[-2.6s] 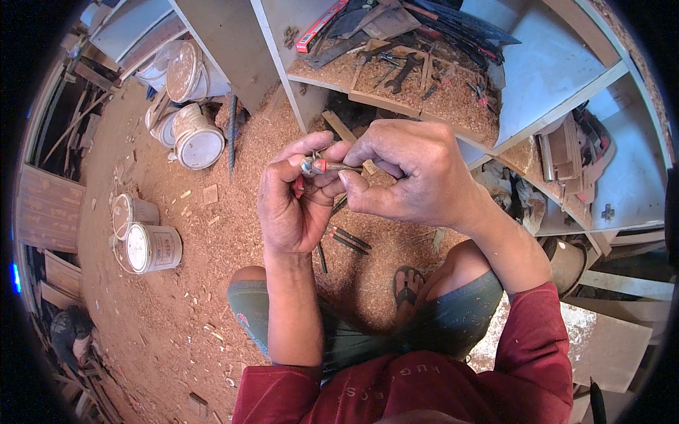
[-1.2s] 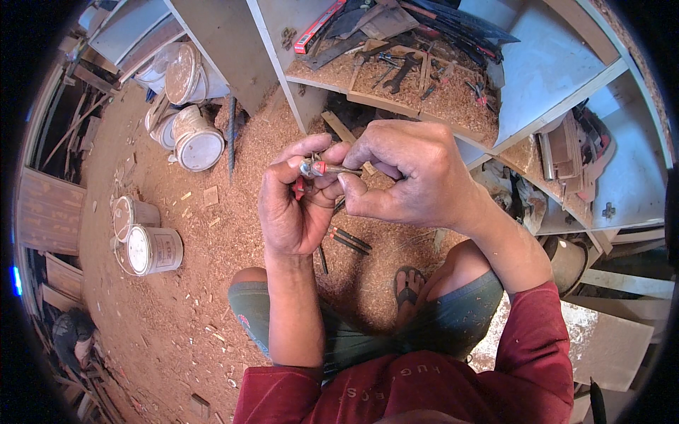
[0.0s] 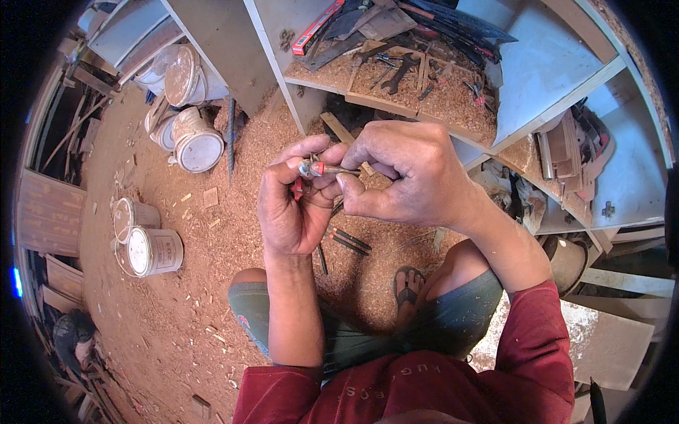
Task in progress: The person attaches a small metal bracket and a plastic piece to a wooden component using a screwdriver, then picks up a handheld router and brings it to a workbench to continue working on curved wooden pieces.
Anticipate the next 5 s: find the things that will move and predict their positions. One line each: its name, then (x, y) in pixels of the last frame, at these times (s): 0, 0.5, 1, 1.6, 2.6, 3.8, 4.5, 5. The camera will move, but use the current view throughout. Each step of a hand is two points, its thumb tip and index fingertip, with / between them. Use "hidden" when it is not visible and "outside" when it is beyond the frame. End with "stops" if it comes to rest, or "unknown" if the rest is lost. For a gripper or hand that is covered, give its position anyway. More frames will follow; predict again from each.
red-collared router bit with bearing: (320, 169) (322, 168) (322, 168) (322, 168) (321, 168) (402, 52) (419, 47) (435, 31)
brass-coloured router bit: (314, 158) (315, 158) (315, 157) (315, 157) (315, 157) (329, 88) hidden hidden
right hand: (353, 184)/(357, 163) (356, 187)/(358, 162) (357, 185)/(357, 163) (356, 190)/(358, 162) (352, 186)/(359, 163) (408, 58)/(413, 61) (425, 50)/(424, 56) (437, 34)/(435, 43)

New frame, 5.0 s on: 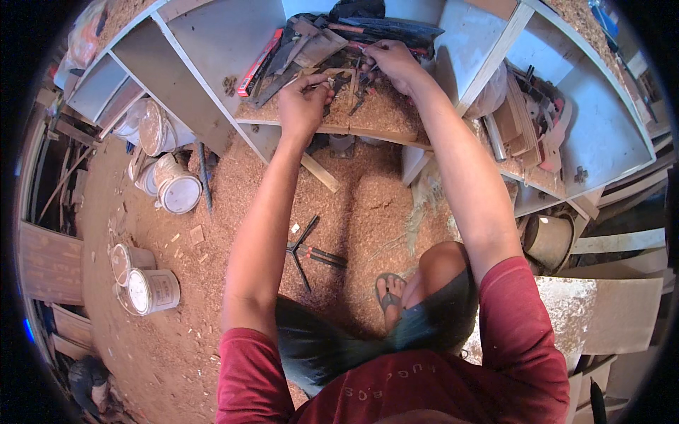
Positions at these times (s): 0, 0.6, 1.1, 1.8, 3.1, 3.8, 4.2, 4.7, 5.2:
red-collared router bit with bearing: (359, 46) (369, 47) (383, 42) (373, 45) (341, 68) (341, 63) (345, 65) hidden hidden
long dark straight router bit: hidden (364, 69) (371, 68) (365, 86) (334, 112) (331, 109) (334, 108) hidden hidden
teal straight router bit: hidden hidden hidden (329, 118) (311, 137) (309, 135) (314, 136) hidden hidden
left hand: (324, 81)/(324, 78) (347, 101)/(342, 100) (345, 98)/(341, 99) (325, 125)/(336, 106) (306, 149)/(314, 123) (303, 148)/(311, 122) (307, 146)/(316, 121) (307, 98)/(307, 90) (270, 130)/(268, 125)
right hand: (361, 48)/(361, 56) (372, 47)/(365, 51) (388, 46)/(378, 49) (389, 48)/(370, 51) (358, 68)/(338, 75) (357, 63)/(331, 66) (361, 62)/(335, 62) (361, 59)/(352, 65) (351, 63)/(351, 57)

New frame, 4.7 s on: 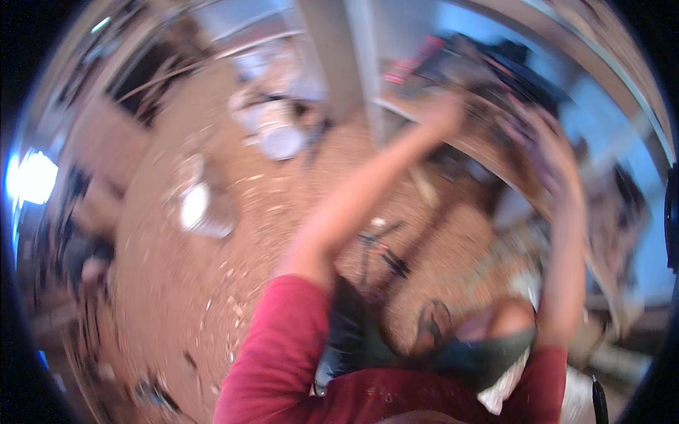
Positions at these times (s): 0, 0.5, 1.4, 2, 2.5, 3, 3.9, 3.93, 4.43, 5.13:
brass-coloured router bit: hidden hidden hidden (370, 131) (346, 113) stops
long dark straight router bit: hidden hidden (395, 112) (389, 115) (384, 119) (386, 127) (388, 128) stops
left hand: (461, 115)/(462, 108) (426, 125)/(423, 120) (385, 125)/(391, 131) (367, 127)/(362, 108) (329, 113)/(331, 92) (326, 119)/(329, 95) stops
right hand: (530, 108)/(518, 108) (504, 104)/(505, 99) (407, 107)/(400, 100) (410, 121)/(405, 114) (390, 128)/(385, 113) (392, 134)/(385, 117) (387, 138)/(384, 118) (387, 138)/(384, 118) (386, 140)/(385, 120) (387, 139)/(390, 124)

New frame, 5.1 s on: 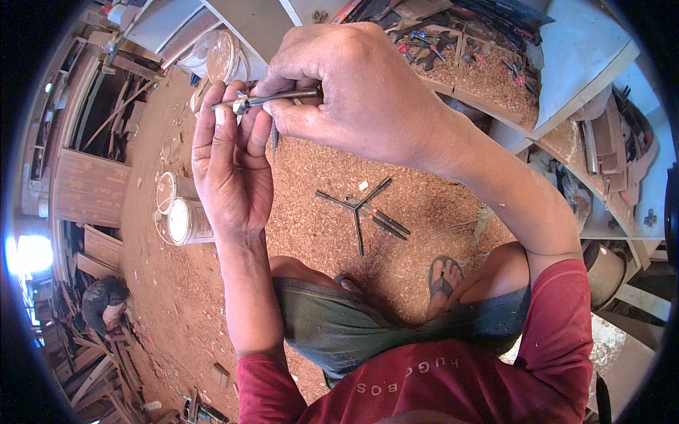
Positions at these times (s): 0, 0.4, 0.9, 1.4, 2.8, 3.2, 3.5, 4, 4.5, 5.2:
brass-coloured router bit: (239, 104) (246, 104) (254, 105) (215, 147) hidden hidden hidden hidden hidden hidden
long dark straight router bit: (283, 96) (287, 96) (285, 95) (223, 129) hidden hidden hidden hidden hidden hidden
left hand: (216, 123)/(222, 87) (225, 117)/(228, 87) (238, 117)/(241, 91) (198, 154)/(204, 140) unknown
right hand: (280, 112)/(281, 92) (283, 110)/(279, 90) (281, 107)/(280, 93) (226, 135)/(228, 129) unknown

